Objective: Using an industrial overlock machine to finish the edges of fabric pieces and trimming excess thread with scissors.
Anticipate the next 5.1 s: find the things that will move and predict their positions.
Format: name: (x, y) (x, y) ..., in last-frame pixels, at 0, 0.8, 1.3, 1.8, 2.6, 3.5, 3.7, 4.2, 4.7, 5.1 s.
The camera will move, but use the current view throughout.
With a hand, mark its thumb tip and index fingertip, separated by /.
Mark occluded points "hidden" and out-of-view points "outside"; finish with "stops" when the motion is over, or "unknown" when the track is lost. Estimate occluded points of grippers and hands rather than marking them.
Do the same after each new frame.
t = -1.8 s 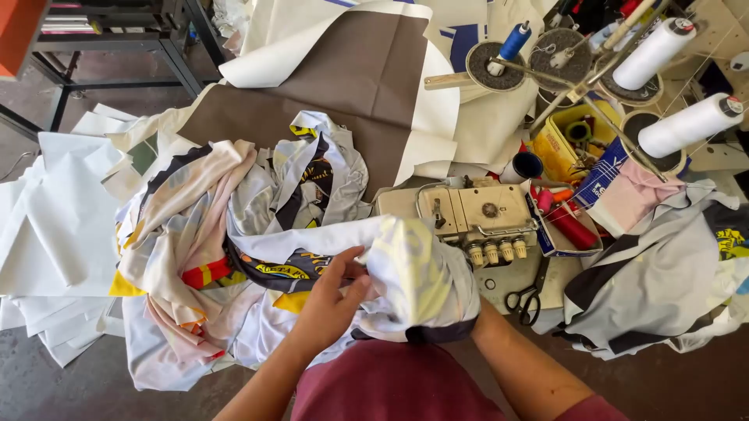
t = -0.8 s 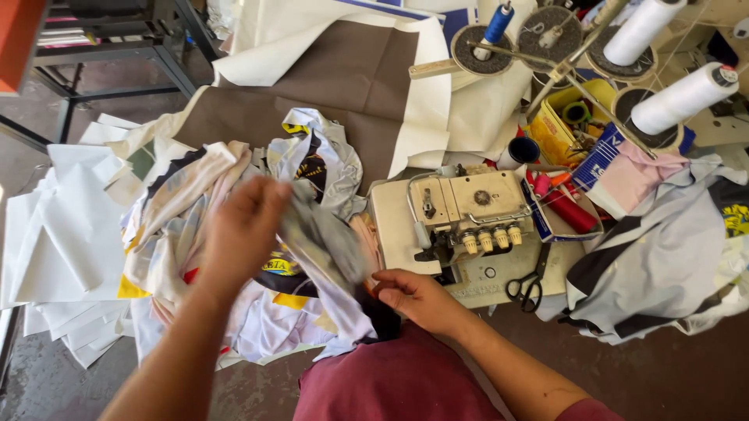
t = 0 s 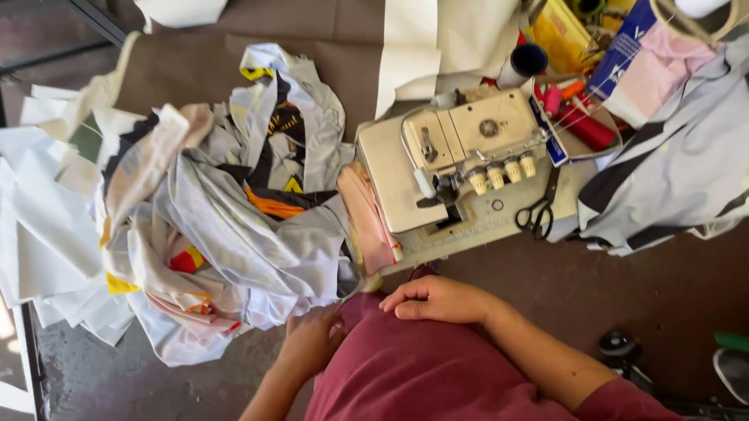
light grey jersey with black panels and yellow logos: (263, 216) (261, 203) (259, 195) (260, 199) (304, 195) (337, 201) (335, 210) (336, 219) (329, 224) (327, 222)
left hand: (342, 323)/(341, 322) (325, 213)/(331, 207) (326, 215)/(327, 207) (369, 240)/(374, 235) (436, 248)/(422, 242) (432, 262)/(413, 265) (433, 270)/(416, 275) (438, 287)/(426, 284) (450, 280)/(430, 292) (463, 270)/(451, 245)
right hand: (396, 311)/(383, 312) (410, 321)/(390, 303) (451, 346)/(410, 312) (375, 261)/(367, 241) (447, 240)/(440, 229) (444, 258)/(436, 248) (443, 265)/(438, 263) (456, 279)/(448, 280) (457, 287)/(444, 282) (469, 276)/(468, 274)

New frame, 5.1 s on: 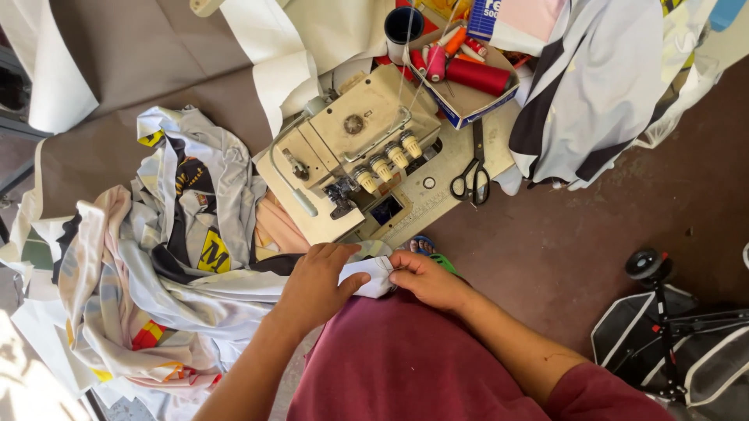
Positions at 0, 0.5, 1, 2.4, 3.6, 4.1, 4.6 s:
light grey jersey with black panels and yellow logos: (211, 275) (229, 257) (232, 249) (226, 239) (217, 250) (217, 259) (209, 262)
left hand: (369, 274)/(360, 250) (383, 260)/(376, 246) (369, 243)/(361, 245) (351, 223)/(344, 230) (331, 211)/(325, 230) (332, 204)/(325, 219) (325, 199)/(316, 212)
right hand: (389, 273)/(387, 273) (396, 261)/(394, 260) (383, 210)/(381, 222) (373, 249)/(374, 252) (366, 234)/(372, 237) (367, 235)/(369, 238) (358, 247)/(366, 255)

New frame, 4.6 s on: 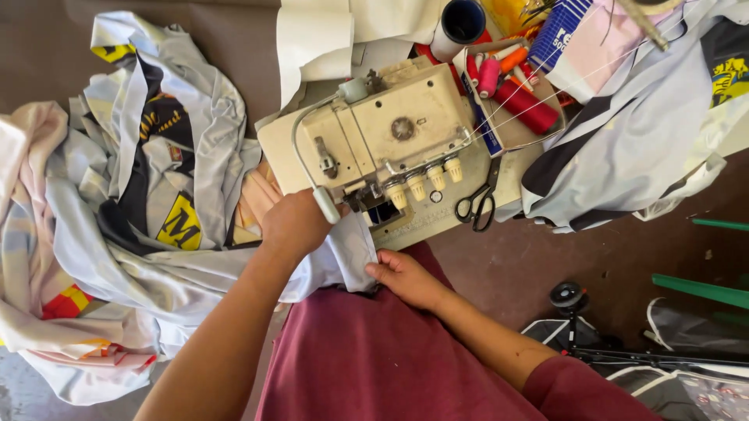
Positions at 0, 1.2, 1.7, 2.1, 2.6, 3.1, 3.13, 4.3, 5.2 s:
light grey jersey with black panels and yellow logos: (187, 251) (190, 253) (190, 253) (191, 259) (189, 266) (188, 252) (188, 252) (198, 256) (211, 255)
left hand: (345, 208)/(326, 215) (316, 190)/(313, 190) (308, 169)/(299, 174) (311, 237)/(279, 218) (298, 199)/(296, 210) (301, 209)/(278, 193) (302, 210)/(278, 191) (323, 261)/(333, 271) (346, 280)/(345, 275)
right hand: (363, 263)/(369, 273) (365, 249)/(366, 261) (367, 241)/(363, 249) (374, 252)/(378, 240) (368, 254)/(366, 254) (378, 261)/(378, 267) (377, 261)/(377, 266) (361, 281)/(359, 274) (381, 300)/(387, 301)

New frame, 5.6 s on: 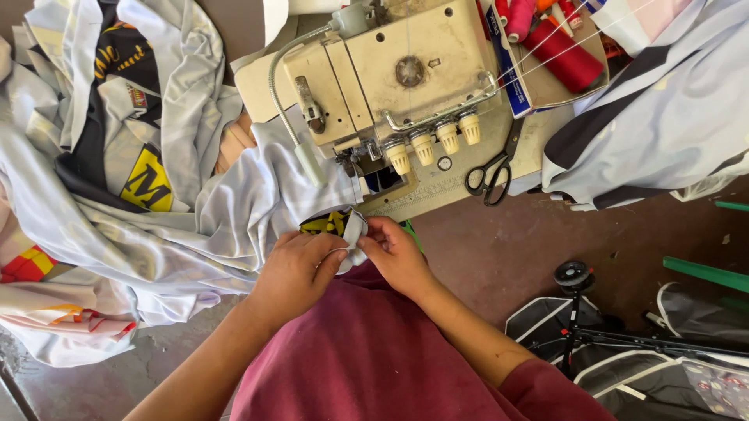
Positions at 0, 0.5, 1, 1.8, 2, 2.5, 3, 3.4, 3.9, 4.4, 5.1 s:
left hand: (343, 253)/(343, 251) (335, 218)/(330, 213) (349, 198)/(333, 191) (353, 189)/(327, 174) (352, 187)/(326, 172) (311, 190)/(299, 181) (306, 185)/(288, 179) (323, 188)/(319, 192) (354, 200)/(343, 199) (352, 203)/(347, 205) (338, 189)/(330, 177)
right hand: (359, 240)/(359, 223) (385, 244)/(380, 243) (379, 246)/(378, 244) (381, 239)/(380, 241) (384, 233)/(382, 235) (379, 225)/(377, 227) (385, 220)/(383, 223) (378, 226)/(379, 230) (365, 224)/(366, 233) (360, 213)/(359, 219) (361, 198)/(360, 209)

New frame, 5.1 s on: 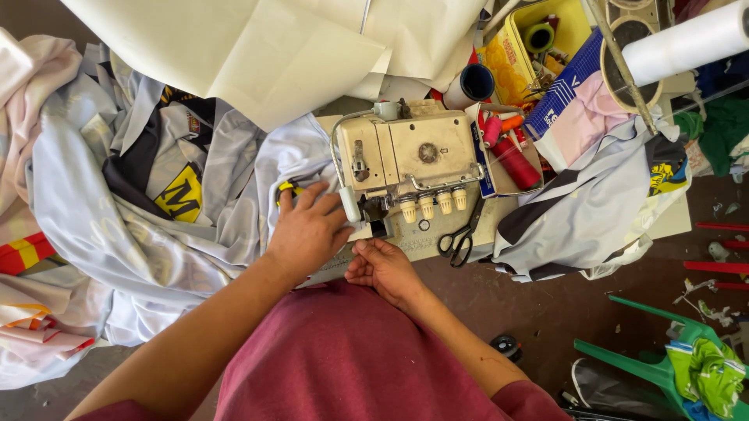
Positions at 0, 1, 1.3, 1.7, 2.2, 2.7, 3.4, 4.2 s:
light grey jersey with black panels and yellow logos: (199, 222) (190, 220) (194, 228) (194, 237) (198, 236) (198, 236) (198, 236) (211, 237)
black scissors: (463, 235) (466, 233) (465, 243) (465, 279) (367, 309) (314, 324) (460, 275) (391, 261)
left hand: (348, 230)/(344, 219) (270, 140)/(265, 130) (230, 307)/(219, 302) (198, 283)/(192, 266) (191, 322)/(193, 319) (240, 368)/(240, 366) (377, 271)/(380, 256) (320, 242)/(314, 239)
right hand: (360, 242)/(356, 251) (453, 255)/(464, 242) (450, 257)/(477, 241) (461, 308)/(468, 282) (397, 331)/(373, 308) (347, 326)/(325, 323) (485, 311)/(470, 282) (406, 280)/(394, 259)

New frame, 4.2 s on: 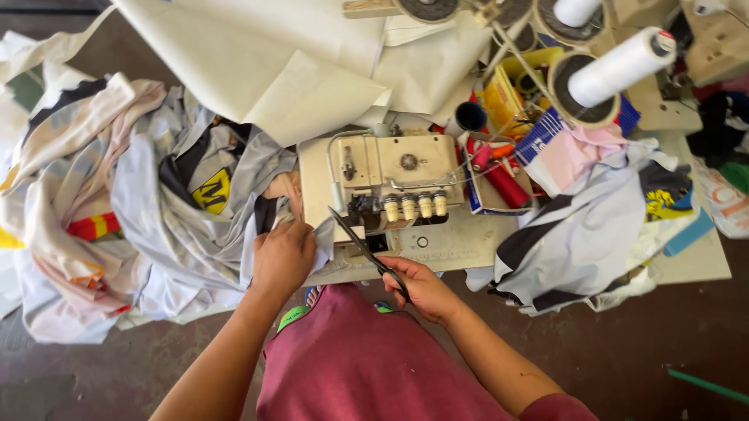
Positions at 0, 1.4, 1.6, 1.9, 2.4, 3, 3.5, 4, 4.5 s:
light grey jersey with black panels and yellow logos: (222, 216) hidden (589, 255) (554, 239) stops
black scissors: (374, 260) (467, 247) stops
black and grey jersey with colorful print: hidden (182, 211) (179, 201) (199, 229) (168, 285) outside (96, 229) (108, 273) outside
left hand: (313, 236)/(310, 236) (280, 218)/(277, 209) (240, 212)/(228, 199) (260, 252)/(256, 254) (225, 291)/(217, 306) unknown

